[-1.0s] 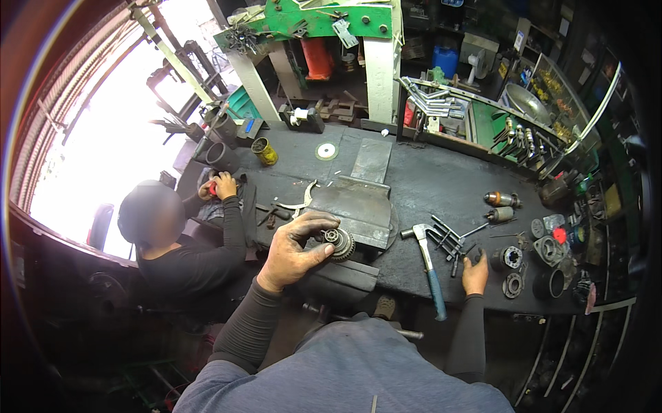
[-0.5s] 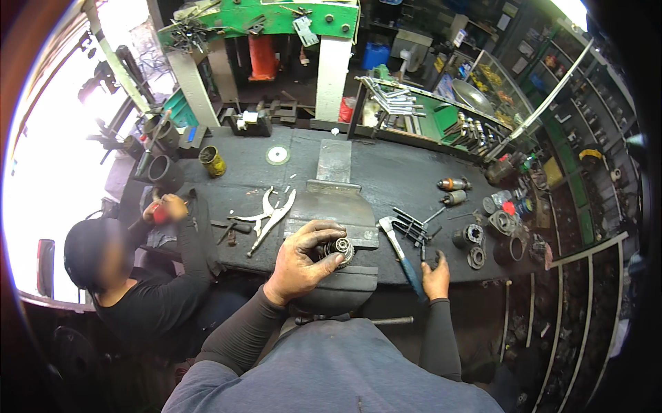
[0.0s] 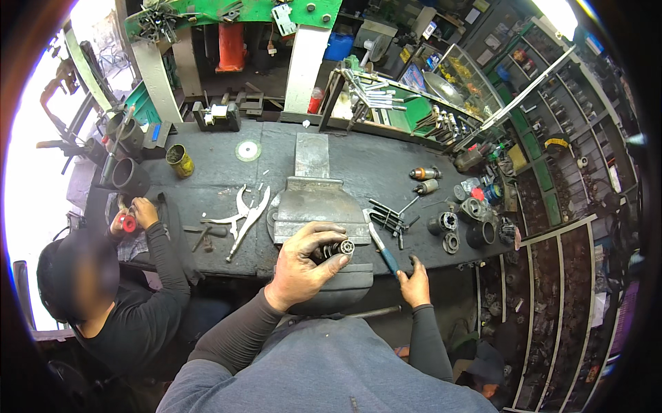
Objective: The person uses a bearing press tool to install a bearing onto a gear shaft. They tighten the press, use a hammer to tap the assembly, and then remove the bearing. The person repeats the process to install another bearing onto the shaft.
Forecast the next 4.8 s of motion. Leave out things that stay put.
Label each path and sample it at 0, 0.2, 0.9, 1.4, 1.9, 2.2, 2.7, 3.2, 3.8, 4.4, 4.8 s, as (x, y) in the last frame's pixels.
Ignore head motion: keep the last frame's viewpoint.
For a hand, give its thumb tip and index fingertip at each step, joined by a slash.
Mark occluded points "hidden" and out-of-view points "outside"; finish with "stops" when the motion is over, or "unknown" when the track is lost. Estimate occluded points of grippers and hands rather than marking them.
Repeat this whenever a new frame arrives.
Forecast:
steel gear shaft assembly: (339, 249) (340, 249) (335, 241) (312, 229) (316, 233) (325, 231) (379, 233) (364, 242) (357, 237) stops
steel vise handle: (362, 314) (362, 314) (362, 314) (336, 301) (352, 306) (262, 335) (311, 319) (311, 319) (347, 314) (258, 342) (332, 305)
left hand: (345, 260)/(343, 239) (341, 257)/(342, 238) (244, 278)/(236, 266) (363, 294)/(372, 292) (385, 296)/(390, 300) (266, 333)/(278, 343) (254, 332)/(275, 335) (270, 296)/(273, 298) (352, 327)/(348, 307) (292, 337)/(272, 310) (347, 316)/(333, 301)
right hand: (399, 272)/(412, 255) (389, 275)/(400, 257) (329, 267)/(333, 223) (308, 253)/(316, 220) (310, 258)/(318, 228) (315, 253)/(324, 224) (358, 250)/(377, 213) (362, 262)/(369, 228) (372, 246)/(361, 224) (371, 235)/(361, 220) (376, 233)/(362, 219)

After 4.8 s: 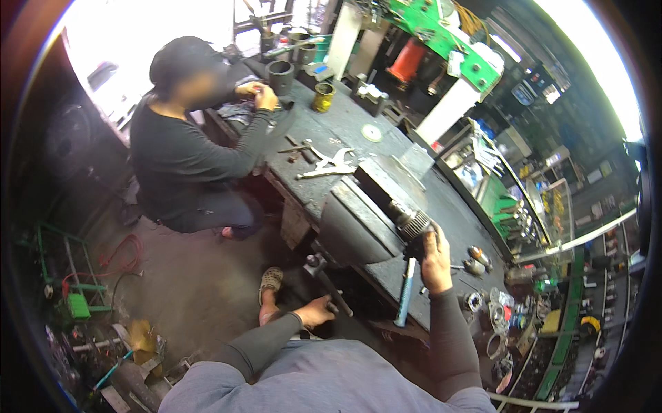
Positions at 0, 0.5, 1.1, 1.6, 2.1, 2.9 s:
steel vise handle: (330, 288) (284, 211) (361, 296) (356, 307) (356, 304) (280, 243)
left hand: (330, 309)/(331, 290) (314, 277)/(331, 229) (331, 317)/(347, 302) (319, 321)/(330, 300) (314, 316)/(328, 296) (299, 283)/(300, 254)
right hand: (426, 229)/(421, 218) (432, 225)/(415, 220) (432, 229)/(422, 228) (432, 236)/(419, 237) (429, 232)/(411, 237) (421, 229)/(403, 235)

